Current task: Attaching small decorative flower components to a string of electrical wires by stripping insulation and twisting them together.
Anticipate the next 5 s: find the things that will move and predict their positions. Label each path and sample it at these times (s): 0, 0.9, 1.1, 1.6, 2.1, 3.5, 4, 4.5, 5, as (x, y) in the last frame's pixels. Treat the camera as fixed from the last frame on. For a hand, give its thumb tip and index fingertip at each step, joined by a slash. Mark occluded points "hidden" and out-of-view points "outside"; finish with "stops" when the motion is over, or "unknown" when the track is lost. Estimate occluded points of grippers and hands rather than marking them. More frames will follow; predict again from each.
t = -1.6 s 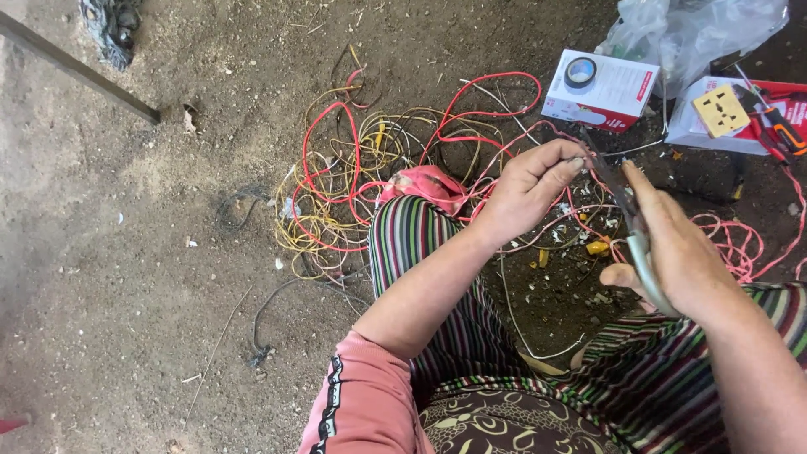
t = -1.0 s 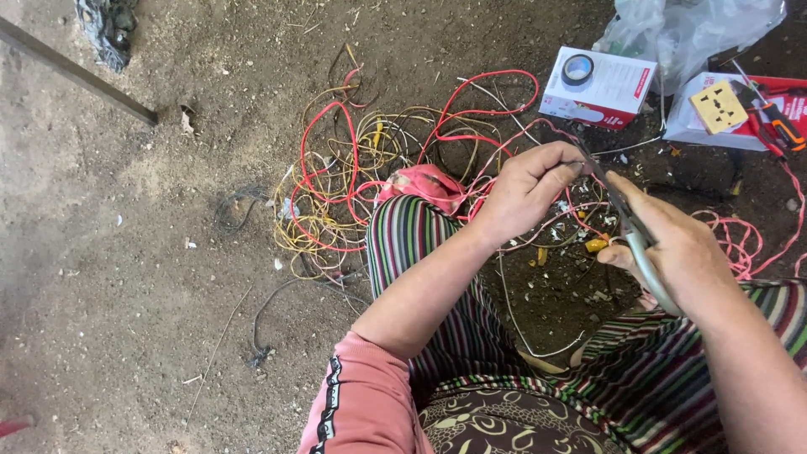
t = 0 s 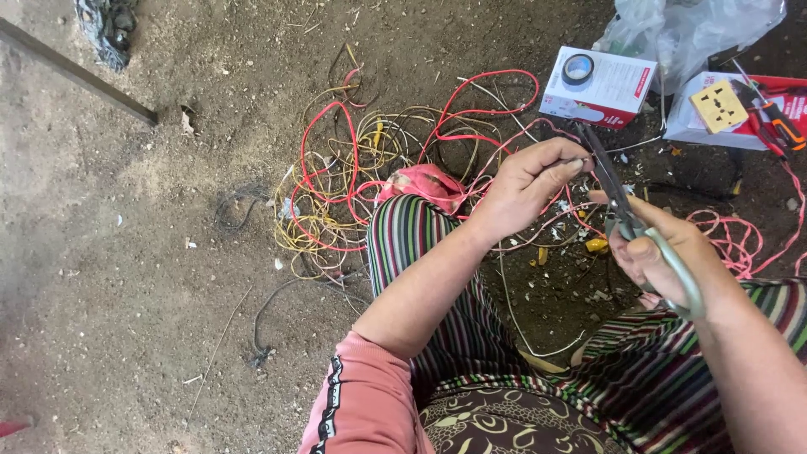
large scissors with pale green handles: (628, 221) (630, 222) (628, 220) (629, 218) (624, 220) (629, 227) (633, 221) (692, 213) (623, 209)
pink twisted electrical wire: (591, 165) (592, 162) (591, 163) (592, 166) (589, 167) (590, 169) (593, 169) (573, 162) (581, 157)
left hand: (576, 168)/(587, 167) (572, 168)/(587, 166) (571, 167)/(586, 167) (576, 172)/(586, 171) (580, 171)/(587, 169) (577, 175)/(587, 169) (580, 176)/(592, 166) (558, 163)/(578, 147) (564, 170)/(578, 152)
right hand: (628, 242)/(599, 194) (690, 220)/(585, 203) (642, 242)/(599, 189) (608, 246)/(612, 180) (591, 258)/(607, 178) (601, 259)/(610, 188) (624, 246)/(609, 190) (684, 213)/(675, 156) (576, 269)/(631, 161)

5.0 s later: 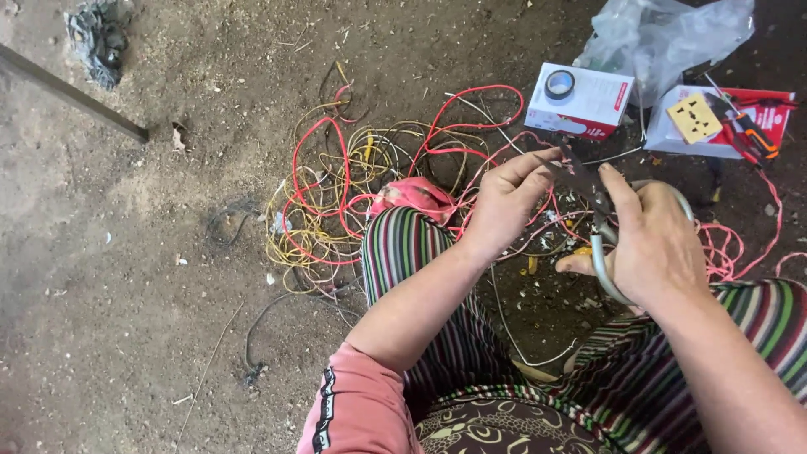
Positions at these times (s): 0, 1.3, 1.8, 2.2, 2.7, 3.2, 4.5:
left hand: (546, 176)/(560, 158) (559, 182)/(571, 179) (558, 177)/(571, 175) (558, 176)/(571, 171) (553, 177)/(568, 175) (555, 179)/(567, 170) (562, 185)/(561, 171)
right hand: (562, 272)/(610, 166) (597, 244)/(584, 195) (598, 246)/(573, 198) (615, 233)/(562, 200) (635, 243)/(563, 193) (577, 264)/(594, 176) (579, 246)/(590, 185)

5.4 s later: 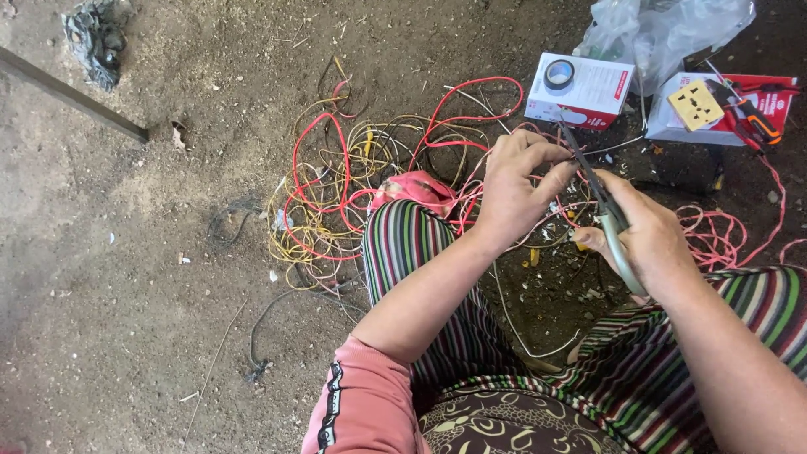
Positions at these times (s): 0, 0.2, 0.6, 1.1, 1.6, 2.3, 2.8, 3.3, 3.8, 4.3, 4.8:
left hand: (571, 170)/(565, 162) (561, 154)/(557, 168) (553, 164)/(552, 145) (567, 170)/(570, 164) (557, 175)/(558, 171) (563, 174)/(568, 166) (562, 172)/(568, 165) (560, 178)/(561, 172) (562, 176)/(562, 176) (569, 173)/(575, 173) (565, 172)/(577, 168)
right hand: (570, 240)/(593, 172) (572, 241)/(597, 172) (574, 236)/(599, 171) (563, 241)/(611, 158) (564, 242)/(606, 173) (573, 238)/(593, 185) (586, 226)/(590, 192) (571, 255)/(599, 180) (573, 252)/(609, 185) (585, 232)/(586, 194) (638, 215)/(587, 202)

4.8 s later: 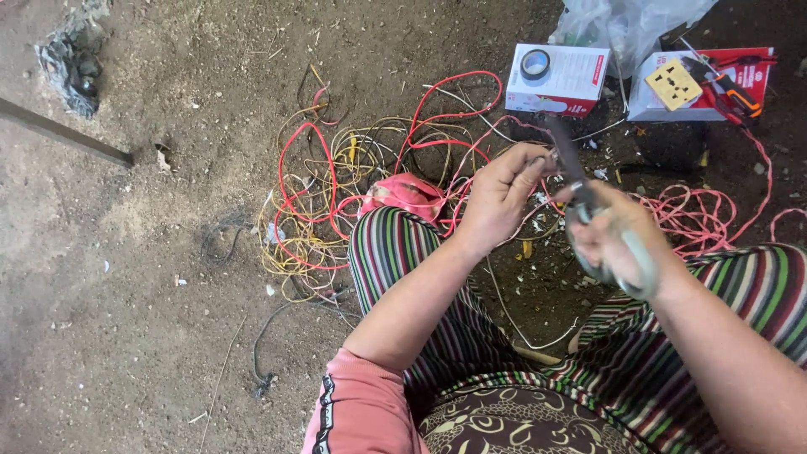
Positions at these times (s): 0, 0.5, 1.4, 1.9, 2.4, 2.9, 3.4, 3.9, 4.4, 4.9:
large scissors with pale green handles: (588, 208) (637, 184) (629, 199) (643, 189) (611, 198) (604, 197) (605, 195) (599, 205) (599, 212) (596, 217)
pink twisted electrical wire: (554, 158) (569, 172) (596, 202) (590, 186) (575, 177) (555, 183) (566, 180) (551, 182) (552, 177) (552, 171)
left hand: (538, 167)/(549, 161) (550, 181)/(566, 168) (579, 212)/(588, 200) (573, 196)/(579, 184) (563, 186)/(567, 176) (548, 183)/(556, 179) (555, 178)/(563, 178) (544, 183)/(550, 181) (546, 178)/(549, 180) (547, 173)/(548, 178)
right hand: (611, 206)/(564, 194) (600, 215)/(634, 155) (610, 214)/(627, 163) (605, 203)/(627, 150) (566, 247)/(613, 151) (567, 233)/(602, 158) (568, 231)/(604, 163) (559, 244)/(596, 175) (566, 241)/(595, 182) (561, 242)/(583, 188)

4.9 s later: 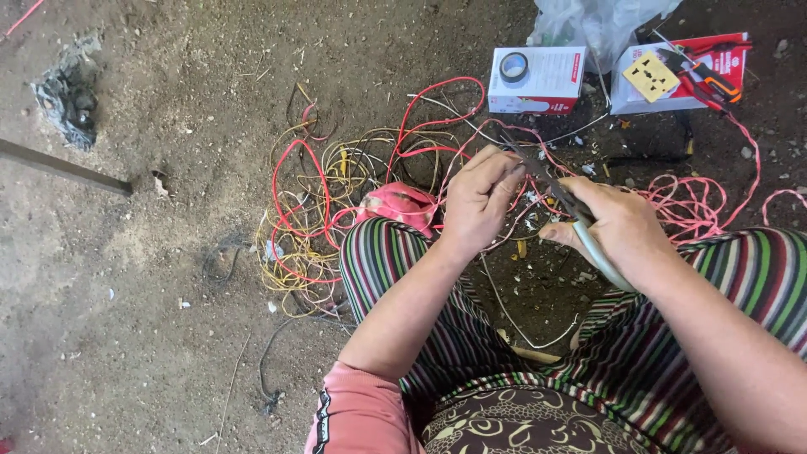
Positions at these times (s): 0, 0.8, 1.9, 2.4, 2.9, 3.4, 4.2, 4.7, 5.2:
large scissors with pale green handles: (575, 212) (577, 206) (579, 212) (567, 199) (567, 193) (573, 203) (574, 199) (572, 201) (579, 205)
pink twisted electrical wire: (526, 170) (526, 176) (528, 171) (524, 183) (508, 188) (523, 182) (532, 174) (527, 172) (532, 163)
left hand: (521, 173)/(523, 177) (519, 184)/(524, 183) (519, 180)/(525, 175) (515, 178)/(523, 184) (495, 181)/(498, 194) (511, 178)/(524, 179) (521, 176)/(528, 173) (521, 175)/(523, 176) (526, 170)/(532, 161)
right hand: (543, 238)/(560, 184) (546, 245)/(572, 170) (551, 228)/(564, 195) (547, 225)/(569, 177) (543, 244)/(574, 174) (564, 219)/(560, 183) (541, 244)/(576, 161) (545, 232)/(576, 167) (549, 220)/(571, 188)

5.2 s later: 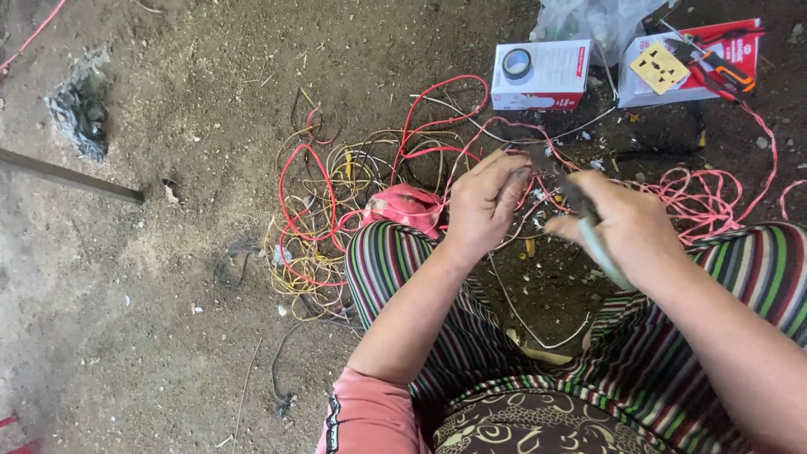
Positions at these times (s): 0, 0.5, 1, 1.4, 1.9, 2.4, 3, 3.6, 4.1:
large scissors with pale green handles: (583, 208) (647, 162) (628, 169) (630, 169) (635, 161) (632, 164) (593, 202) (583, 193) (588, 201)
pink twisted electrical wire: (531, 168) (570, 188) (575, 189) (581, 185) (584, 199) (581, 202) (540, 177) stops
left hand: (525, 175)/(531, 166) (550, 194)/(565, 199) (564, 216)/(564, 187) (562, 203)/(568, 189) (564, 212)/(576, 203) (568, 212)/(573, 203) (527, 182)/(542, 175) (521, 184)/(532, 170) (532, 184)/(543, 182)
right hand: (552, 224)/(574, 190) (594, 191)/(622, 137) (591, 200)/(608, 137) (600, 193)/(627, 125) (601, 194)/(620, 120) (595, 194)/(614, 124) (560, 254)/(593, 133) (552, 247)/(573, 148) (555, 244)/(573, 152)

